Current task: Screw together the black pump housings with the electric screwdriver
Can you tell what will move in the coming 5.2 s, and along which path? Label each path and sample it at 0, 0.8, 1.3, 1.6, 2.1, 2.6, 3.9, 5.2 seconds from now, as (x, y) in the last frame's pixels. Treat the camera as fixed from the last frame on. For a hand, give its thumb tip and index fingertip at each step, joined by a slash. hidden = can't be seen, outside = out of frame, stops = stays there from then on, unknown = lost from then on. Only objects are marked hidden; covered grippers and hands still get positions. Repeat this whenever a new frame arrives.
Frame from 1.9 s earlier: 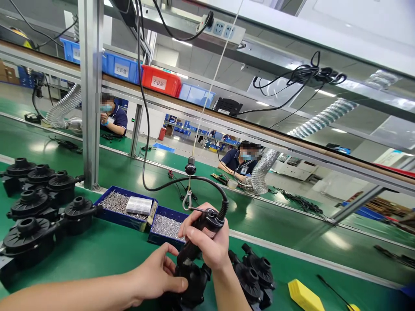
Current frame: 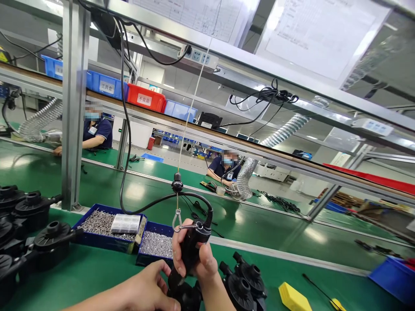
black pump housing: (185, 298) (186, 305) (184, 306) (184, 309) (173, 310) (173, 310) (176, 305) (179, 309)
left hand: outside/(170, 281) outside/(174, 282) outside/(172, 282) outside/(174, 278) (134, 290)/(148, 280) (136, 292)/(151, 283) (161, 304)/(156, 275) (176, 310)/(160, 282)
right hand: (202, 249)/(182, 242) (180, 257)/(183, 243) (186, 258)/(188, 246) (186, 259)/(187, 246) (181, 253)/(184, 242) (174, 244)/(180, 239) (175, 240)/(180, 240) (189, 248)/(192, 239)

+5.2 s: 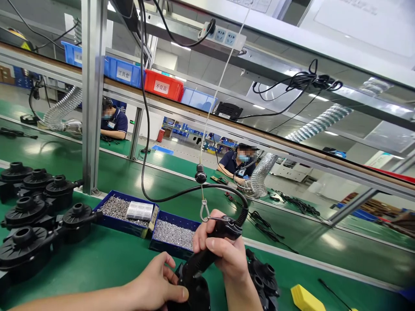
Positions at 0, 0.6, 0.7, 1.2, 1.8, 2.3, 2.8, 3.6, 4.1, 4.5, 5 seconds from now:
black electric screwdriver: (209, 249) (202, 253) (202, 253) (203, 255) (209, 244) stops
left hand: (188, 296)/(172, 268) (187, 295)/(173, 269) (187, 295)/(175, 270) (185, 294)/(178, 267) (139, 275)/(156, 266) (150, 270)/(163, 268) (165, 288)/(172, 275) (184, 288)/(177, 268) (186, 309)/(177, 267) (185, 309)/(177, 268) (182, 308)/(175, 265)
right hand: (208, 241)/(210, 233) (200, 251)/(202, 239) (201, 255)/(202, 241) (201, 258)/(200, 242) (197, 233)/(199, 229) (196, 231)/(200, 229) (194, 225)/(200, 226) stops

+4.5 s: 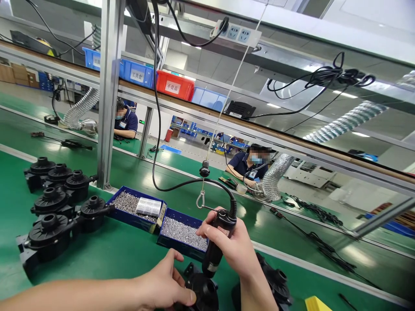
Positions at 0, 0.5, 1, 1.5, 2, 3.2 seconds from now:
black electric screwdriver: (217, 243) (217, 243) (218, 242) (220, 243) (213, 245) (208, 245)
black pump housing: (200, 293) (200, 295) (199, 294) (193, 288) (193, 289) (196, 291)
left hand: (191, 303)/(183, 264) (189, 301)/(182, 261) (187, 298)/(182, 261) (182, 297)/(181, 259) (183, 299)/(184, 265) (188, 297)/(180, 269)
right hand: (202, 223)/(207, 223) (202, 225)/(206, 226) (203, 220)/(207, 221) (214, 236)/(215, 228) (209, 232)/(211, 228) (201, 243)/(201, 233)

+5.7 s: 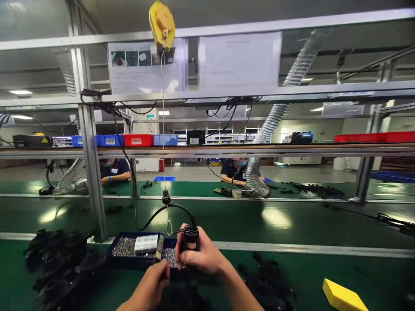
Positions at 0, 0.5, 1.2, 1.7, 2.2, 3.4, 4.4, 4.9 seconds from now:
black electric screwdriver: (190, 252) (187, 255) (188, 257) (190, 252) (192, 253) (194, 252) (182, 257) (179, 258)
black pump housing: (187, 295) (187, 295) (187, 295) (187, 295) (180, 304) (168, 288) (171, 291) hidden
left hand: (169, 282)/(167, 280) (163, 299)/(167, 295) (174, 301)/(167, 287) (171, 304)/(168, 296) outside/(184, 296) outside/(184, 295) outside/(187, 294) unknown
right hand: (184, 260)/(180, 245) (174, 248)/(176, 241) (173, 250)/(176, 244) (176, 245)/(178, 241) (179, 248)/(182, 244) (188, 250)/(191, 244) (175, 252)/(181, 246) (174, 268)/(173, 256)

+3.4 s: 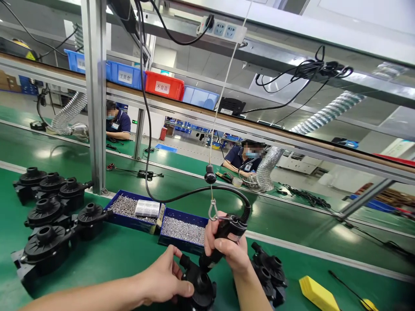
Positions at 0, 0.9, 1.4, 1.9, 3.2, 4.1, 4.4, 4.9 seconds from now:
black electric screwdriver: (219, 244) (207, 248) (206, 251) (208, 257) (209, 261) (273, 260) (268, 261) (229, 261)
black pump housing: (196, 289) (195, 288) hidden hidden outside (200, 297) (198, 297) (188, 278)
left hand: (192, 294)/(182, 264) (199, 300)/(185, 263) unknown
right hand: (213, 240)/(212, 232) (200, 241)/(203, 233) (205, 266)/(193, 242) (203, 263)/(190, 232) (196, 247)/(201, 239) (280, 240)/(287, 236) (275, 239)/(281, 239) (237, 242)/(242, 238)

